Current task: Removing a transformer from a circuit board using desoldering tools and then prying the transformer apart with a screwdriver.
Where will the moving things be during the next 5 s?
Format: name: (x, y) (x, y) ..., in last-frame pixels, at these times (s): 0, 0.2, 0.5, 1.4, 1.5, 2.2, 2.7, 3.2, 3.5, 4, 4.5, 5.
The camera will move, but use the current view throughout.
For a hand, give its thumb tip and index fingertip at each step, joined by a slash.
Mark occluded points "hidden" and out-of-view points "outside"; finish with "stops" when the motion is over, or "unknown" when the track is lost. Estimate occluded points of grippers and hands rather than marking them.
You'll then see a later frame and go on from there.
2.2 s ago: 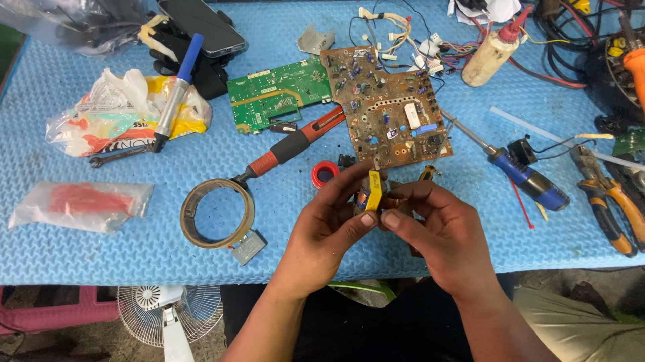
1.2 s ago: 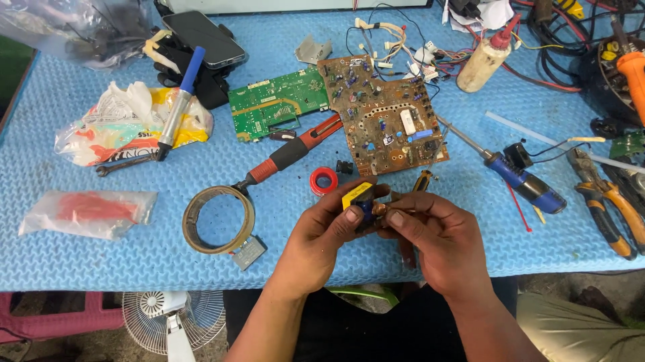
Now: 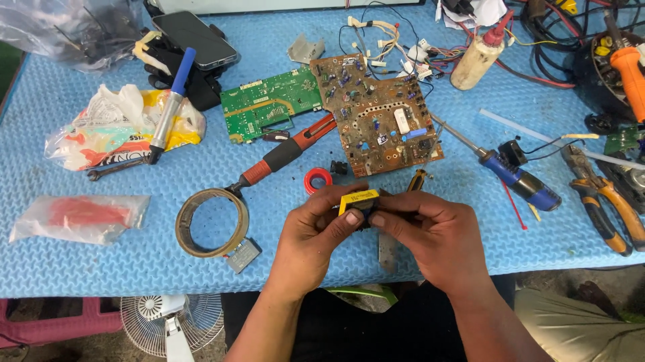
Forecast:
small transformer with yellow tape: (360, 206) (358, 211) (366, 201) (364, 207) (364, 206) (340, 194) (348, 197) (349, 199) (348, 196) (350, 194) (358, 201) (366, 202)
copper foil strip: (378, 214) (379, 214) (383, 210) hidden hidden (397, 196) (464, 137) (471, 150) (450, 161) stops
flat metal cutter blade: (387, 249) (393, 255) (402, 257) (396, 247) (395, 246) (413, 238) (498, 182) (497, 139) (542, 115) (467, 199) (460, 200) (447, 202)
left hand: (358, 214)/(362, 191) (343, 204)/(363, 192) (362, 221)/(354, 173) (369, 230)/(369, 184) (365, 228)/(368, 185) (324, 195)/(353, 176) (329, 208)/(354, 170) (334, 211)/(354, 172) (337, 206)/(352, 168) (331, 211)/(353, 169) (342, 216)/(359, 173) (351, 225)/(363, 177)
right hand: (379, 217)/(381, 202) (388, 219)/(386, 208) (389, 218)/(389, 205) (382, 225)/(380, 215) (385, 226)/(380, 213) (418, 203)/(408, 195) (479, 141)/(485, 135) (486, 110)/(492, 102) (563, 83)/(571, 61) (476, 193)/(457, 161) (424, 210)/(423, 167) (363, 232)/(374, 177)

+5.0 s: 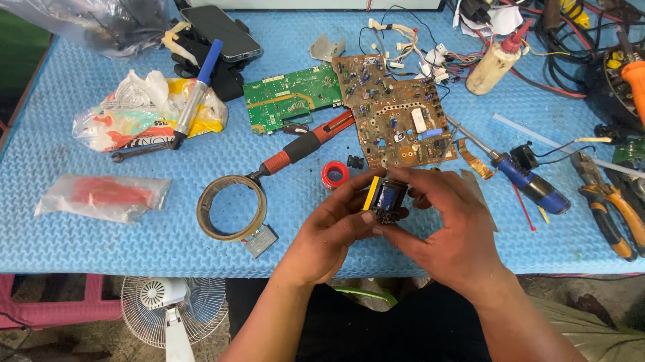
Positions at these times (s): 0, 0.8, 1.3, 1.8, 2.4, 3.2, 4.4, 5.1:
small transformer with yellow tape: (385, 197) (386, 210) (387, 216) (394, 214) (384, 198) (386, 210) (389, 220) (386, 216)
orange and black cutting pliers: (607, 199) (607, 199) (607, 199) (607, 199) (607, 199) (611, 200) (476, 242) (454, 217)
left hand: (371, 217)/(382, 173) (379, 217)/(386, 194) (381, 231)/(383, 204) (383, 225)/(385, 206) (371, 203)/(387, 184) (389, 226)/(385, 197) (395, 239)/(397, 200) (400, 232)/(390, 199)
right hand: (380, 226)/(394, 173) (396, 228)/(401, 192) (396, 240)/(398, 205) (401, 235)/(406, 200) (463, 221)/(471, 186) (596, 214)/(628, 184) (501, 266)/(470, 203) (473, 248)/(452, 184)

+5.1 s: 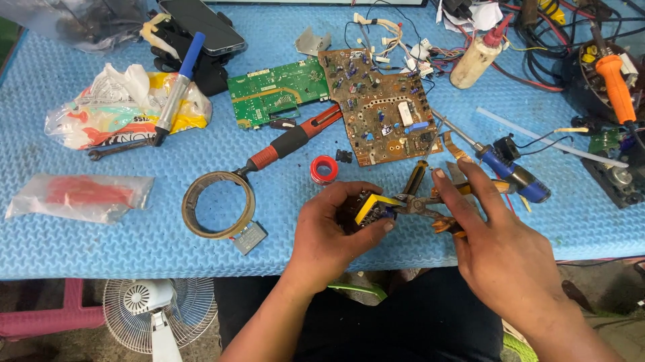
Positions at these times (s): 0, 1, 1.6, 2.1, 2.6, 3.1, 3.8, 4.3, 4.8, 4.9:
small transformer with yellow tape: (374, 209) (370, 213) (369, 210) (373, 204) (364, 202) (363, 200) (385, 214) (379, 205) stops
orange and black cutting pliers: (441, 206) (440, 206) (437, 205) (435, 200) (439, 202) (581, 195) (577, 203) stops
small black and yellow screwdriver: (418, 171) (418, 171) (418, 171) (418, 171) (418, 171) (418, 171) (416, 179) (499, 253) (441, 251) (439, 249)
left hand: (389, 224)/(378, 192) (393, 220)/(374, 188) (389, 216)/(376, 189) (390, 207)/(375, 190) (382, 206)/(370, 189) (379, 208)/(372, 183) (397, 227)/(387, 200) (394, 216)/(376, 191) stops
right hand: (459, 238)/(438, 175) (467, 221)/(417, 179) (459, 225)/(410, 182) (453, 217)/(411, 176) (459, 225)/(430, 170) (571, 208)/(599, 185) (405, 204)/(408, 168) (497, 263)/(493, 226) (441, 267)/(429, 233) (440, 265)/(426, 229)

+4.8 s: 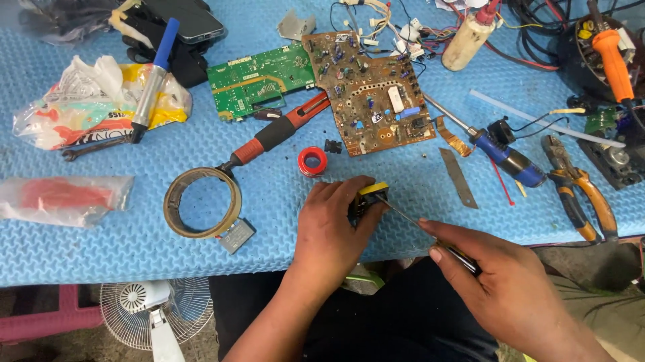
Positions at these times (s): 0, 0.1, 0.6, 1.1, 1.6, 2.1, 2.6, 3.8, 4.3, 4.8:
small transformer with yellow tape: (370, 198) (369, 199) (369, 197) (374, 200) (368, 197) (367, 195) (366, 195) (341, 192) (346, 196) (353, 197)
small black and yellow screwdriver: (435, 239) (434, 238) (430, 228) (407, 228) (405, 217) (397, 212) (390, 211) (421, 227) stops
left hand: (384, 205)/(372, 181) (384, 207)/(372, 183) (383, 205)/(369, 181) (379, 214)/(367, 193) (377, 208)/(363, 189) (379, 213)/(352, 194) (374, 211)/(350, 192) (361, 190)/(347, 183) (367, 200)/(360, 172) (366, 207)/(362, 181)
right hand: (436, 256)/(423, 221) (435, 254)/(420, 217) (431, 241)/(414, 214) (412, 266)/(406, 231) (420, 253)/(401, 212) (413, 254)/(397, 215) (402, 255)/(396, 221) (429, 260)/(417, 217) stops

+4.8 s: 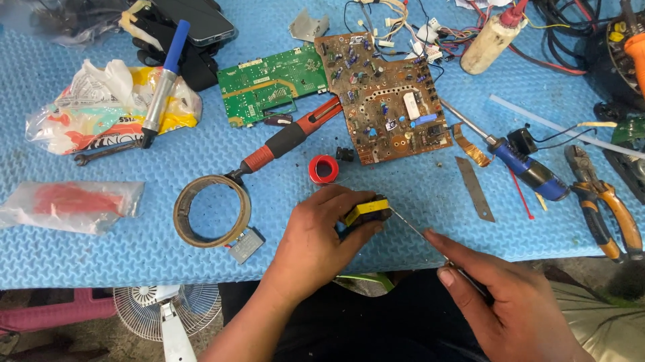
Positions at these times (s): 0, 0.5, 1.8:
small black and yellow screwdriver: (441, 253) (425, 254) (398, 234)
right hand: (443, 277)/(430, 232) (428, 278)/(413, 235) (405, 271)/(398, 227)

